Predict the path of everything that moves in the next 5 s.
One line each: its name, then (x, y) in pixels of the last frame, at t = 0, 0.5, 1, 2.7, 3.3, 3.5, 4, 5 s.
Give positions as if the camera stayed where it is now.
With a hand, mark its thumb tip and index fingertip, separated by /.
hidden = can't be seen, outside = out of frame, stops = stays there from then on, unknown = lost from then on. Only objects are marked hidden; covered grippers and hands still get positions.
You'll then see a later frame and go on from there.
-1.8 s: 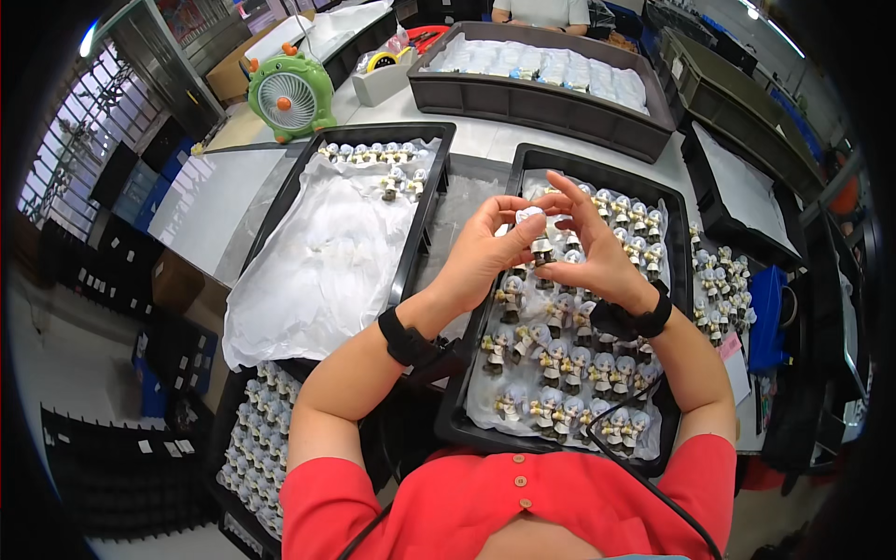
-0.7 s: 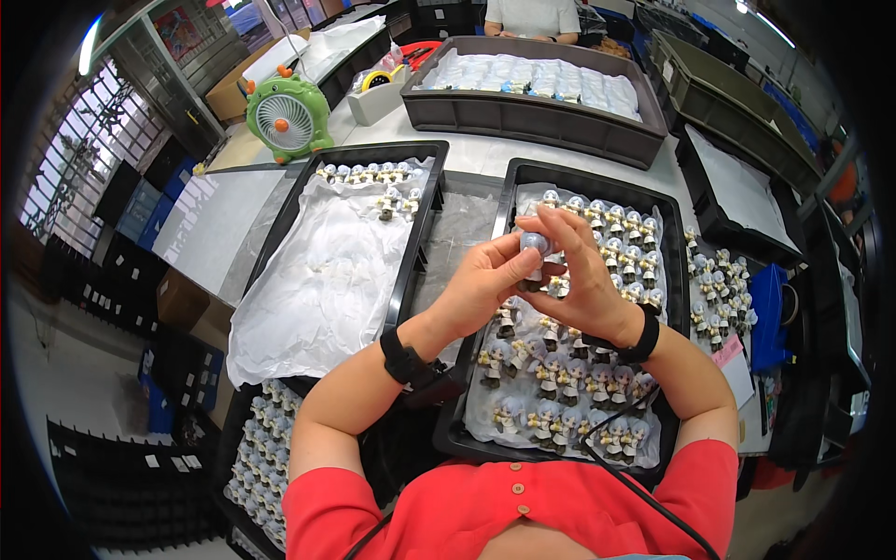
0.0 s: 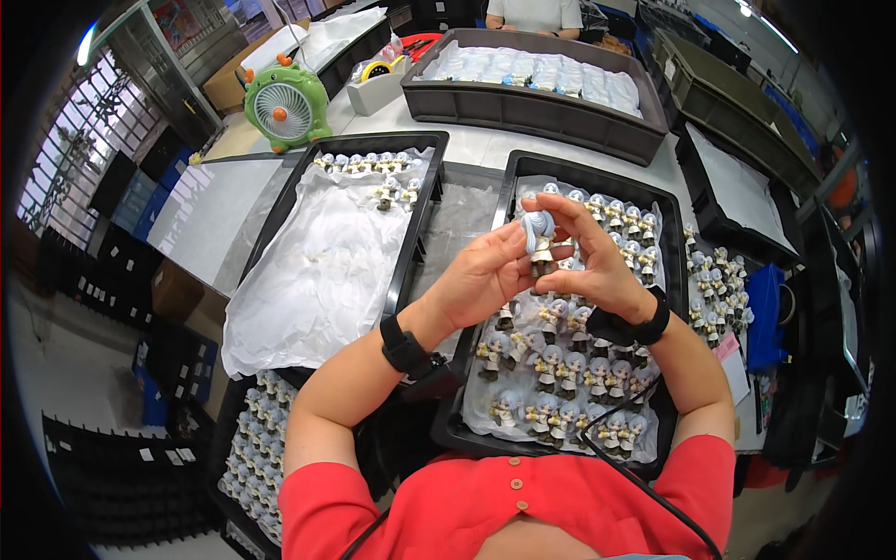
small white-haired figurine: (539, 241) (524, 226) (364, 178) (384, 183) (368, 193) stops
small white-haired figurine: hidden hidden (513, 264) (513, 264) (538, 227) (537, 236) (527, 239) (527, 232)
left hand: (520, 223)/(555, 216) (524, 223)/(534, 213) (373, 183)/(362, 172) (392, 188)/(384, 181) (529, 249)/(524, 196) (542, 262)/(531, 202) (538, 266)/(518, 213) (513, 233)/(518, 212)
right hand: (539, 287)/(540, 197) (545, 268)/(542, 199) (554, 235)/(554, 182) (528, 265)/(524, 229) (547, 232)/(535, 207) (547, 235)/(535, 211) (529, 279)/(521, 213) (524, 271)/(545, 190)

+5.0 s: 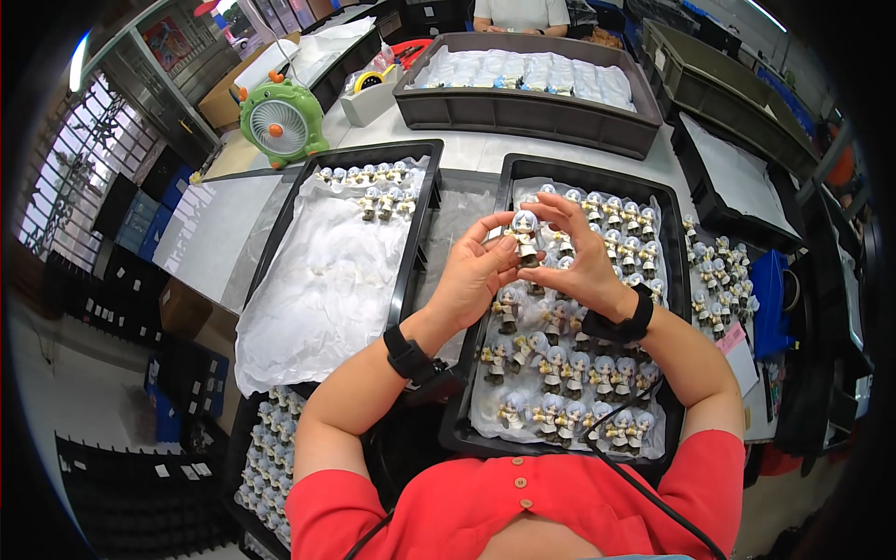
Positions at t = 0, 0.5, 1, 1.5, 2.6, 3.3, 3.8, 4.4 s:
small white-haired figurine: (525, 237) (518, 252) (520, 258) (529, 247) (342, 189) (354, 200) (354, 207) (354, 207)
small white-haired figurine: hidden hidden hidden hidden (534, 274) (534, 274) (531, 237) (522, 241)
left hand: (511, 238)/(516, 216) (530, 252)/(534, 225) (516, 248)/(540, 224) (506, 224)/(541, 220) (360, 180)/(349, 169) (361, 199)/(352, 188) (478, 207)/(480, 173) (526, 254)/(507, 201)
right hand: (524, 275)/(541, 193) (521, 280)/(520, 222) (519, 297)/(520, 215) (525, 289)/(527, 219) (542, 237)/(541, 194) (547, 267)/(547, 227) (539, 269)/(532, 201) (535, 276)/(532, 192)

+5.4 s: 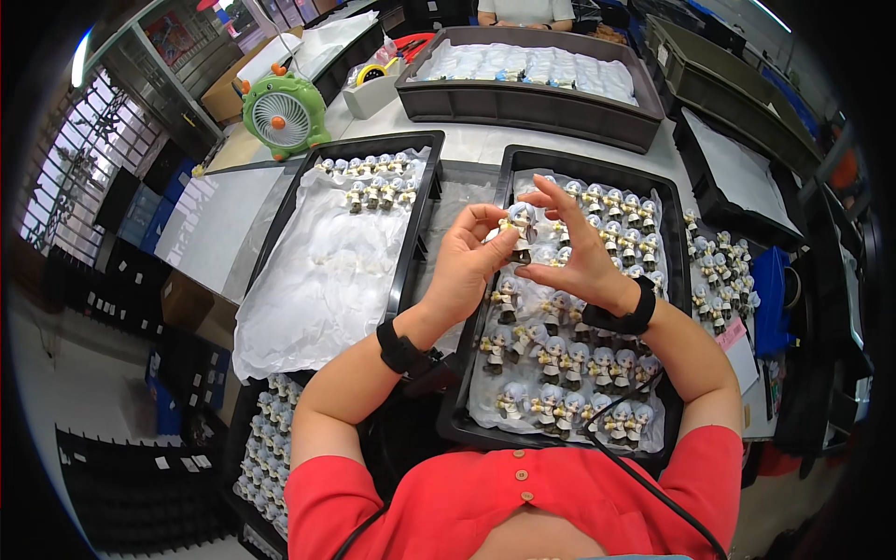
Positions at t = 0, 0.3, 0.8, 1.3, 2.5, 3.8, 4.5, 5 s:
small white-haired figurine: (519, 232) (526, 228) (528, 227) (525, 236) (522, 237) (490, 212) (339, 187) (342, 179)
left hand: (508, 230)/(502, 213) (504, 223)/(505, 214) (509, 226)/(513, 219) (521, 234)/(545, 230) (495, 215)/(537, 225) (483, 199)/(502, 200) (345, 192)/(331, 184) (351, 173)/(336, 161)
right hand: (524, 273)/(538, 178) (525, 267)/(544, 175) (531, 265)/(548, 171) (531, 268)/(535, 187) (531, 272)/(530, 192) (534, 265)/(526, 221) (545, 239)/(536, 214) (564, 277)/(554, 239)

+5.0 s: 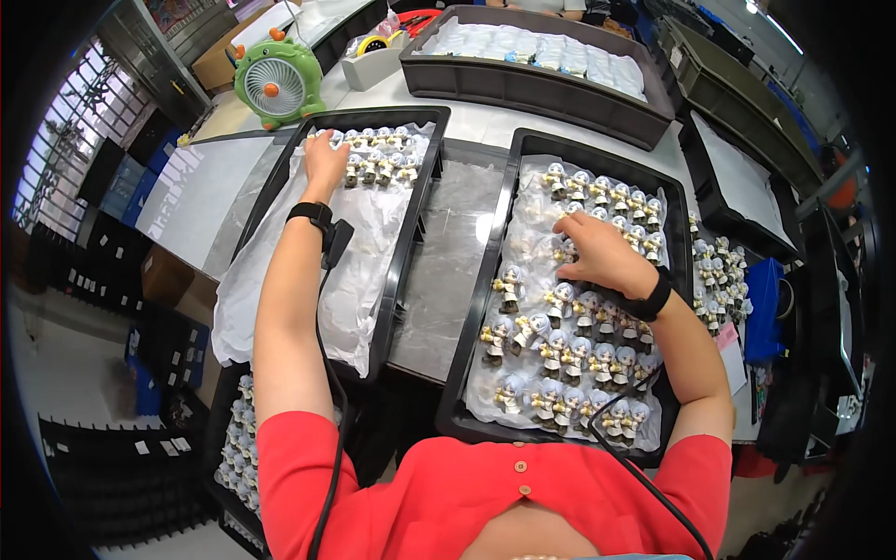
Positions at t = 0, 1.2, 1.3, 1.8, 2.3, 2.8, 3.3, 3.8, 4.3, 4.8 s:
small white-haired figurine: (337, 151) (330, 168) stops
small white-haired figurine: (566, 253) (539, 234) (535, 233) (552, 227) (549, 243) (553, 240) (536, 230) (530, 202) (510, 211) (305, 157)
left hand: (346, 145)/(331, 132) (527, 209)/(534, 206) (531, 215)/(532, 205) (545, 240)/(545, 196) (531, 220)/(561, 221) (525, 203)/(569, 213) (511, 199)/(550, 201) (509, 199)/(521, 187) (507, 196)/(509, 180) (307, 157)/(296, 152)
right hand: (566, 269)/(559, 229) (536, 271)/(546, 172) (535, 271)/(546, 173) (539, 258)/(571, 197) (528, 280)/(561, 189) (531, 283)/(570, 168) (532, 267)/(547, 194) (548, 234)/(544, 189) (540, 258)/(535, 189) (540, 262)/(529, 201)

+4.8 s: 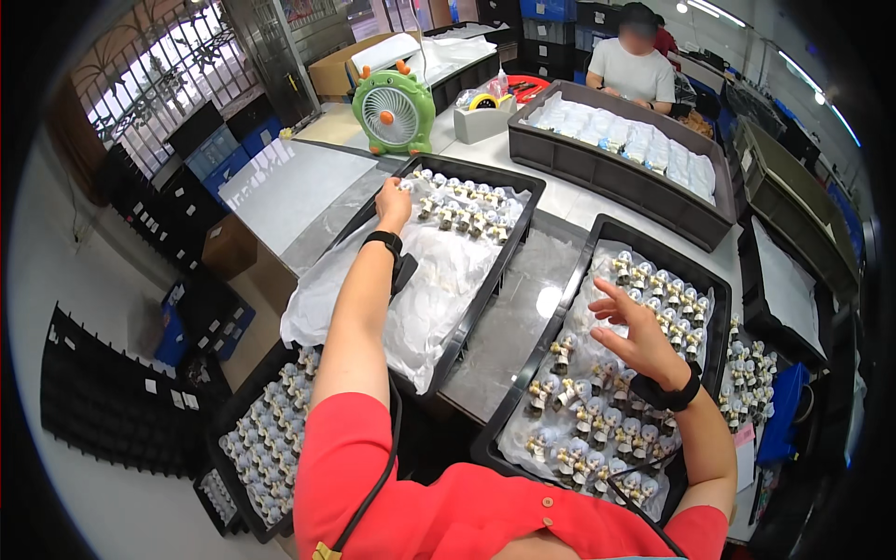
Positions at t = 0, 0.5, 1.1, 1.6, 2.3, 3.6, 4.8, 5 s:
small white-haired figurine: (405, 189) (422, 200) hidden hidden (418, 209) stops
small white-haired figurine: (561, 354) (561, 354) (561, 354) (579, 339) (604, 302) (613, 305) (541, 228) (456, 182)
left hand: (407, 189)/(397, 182) (428, 202)/(419, 195) (448, 187)/(438, 171) (592, 292)/(596, 256) (587, 290)/(593, 274) (592, 292)/(613, 290) (542, 231)/(547, 214) (463, 190)/(456, 171)
right hand: (596, 334)/(598, 279) (598, 338)/(595, 296) (577, 357)/(578, 327) (572, 353)/(577, 312) (591, 333)/(617, 256) (582, 338)/(626, 257) (598, 331)/(640, 246) (604, 324)/(639, 246)

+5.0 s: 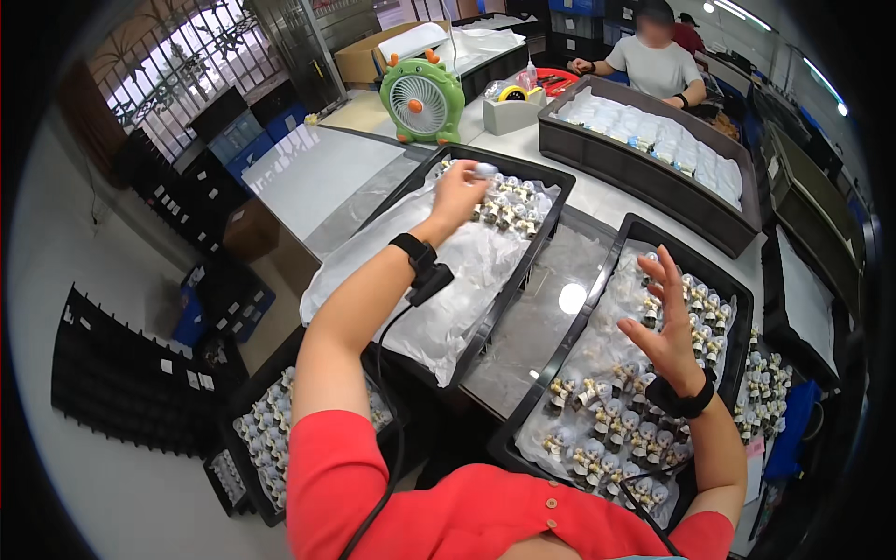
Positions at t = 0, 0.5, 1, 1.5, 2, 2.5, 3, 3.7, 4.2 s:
small white-haired figurine: (480, 176) (430, 178) (424, 188) stops
left hand: (486, 184)/(480, 165) (426, 185)/(427, 183) (424, 190)/(422, 193) (444, 202)/(431, 202) (440, 206)/(440, 192) (445, 204)/(444, 192) (440, 221)/(435, 201) (424, 333)/(427, 299) (427, 337)/(438, 329)
right hand: (624, 324)/(662, 248) (617, 328)/(644, 259) (612, 337)/(624, 273) (610, 343)/(610, 292) (610, 345)/(607, 300) (608, 351)/(603, 315) (604, 349)/(601, 317) (605, 353)/(601, 321) (615, 332)/(613, 302)

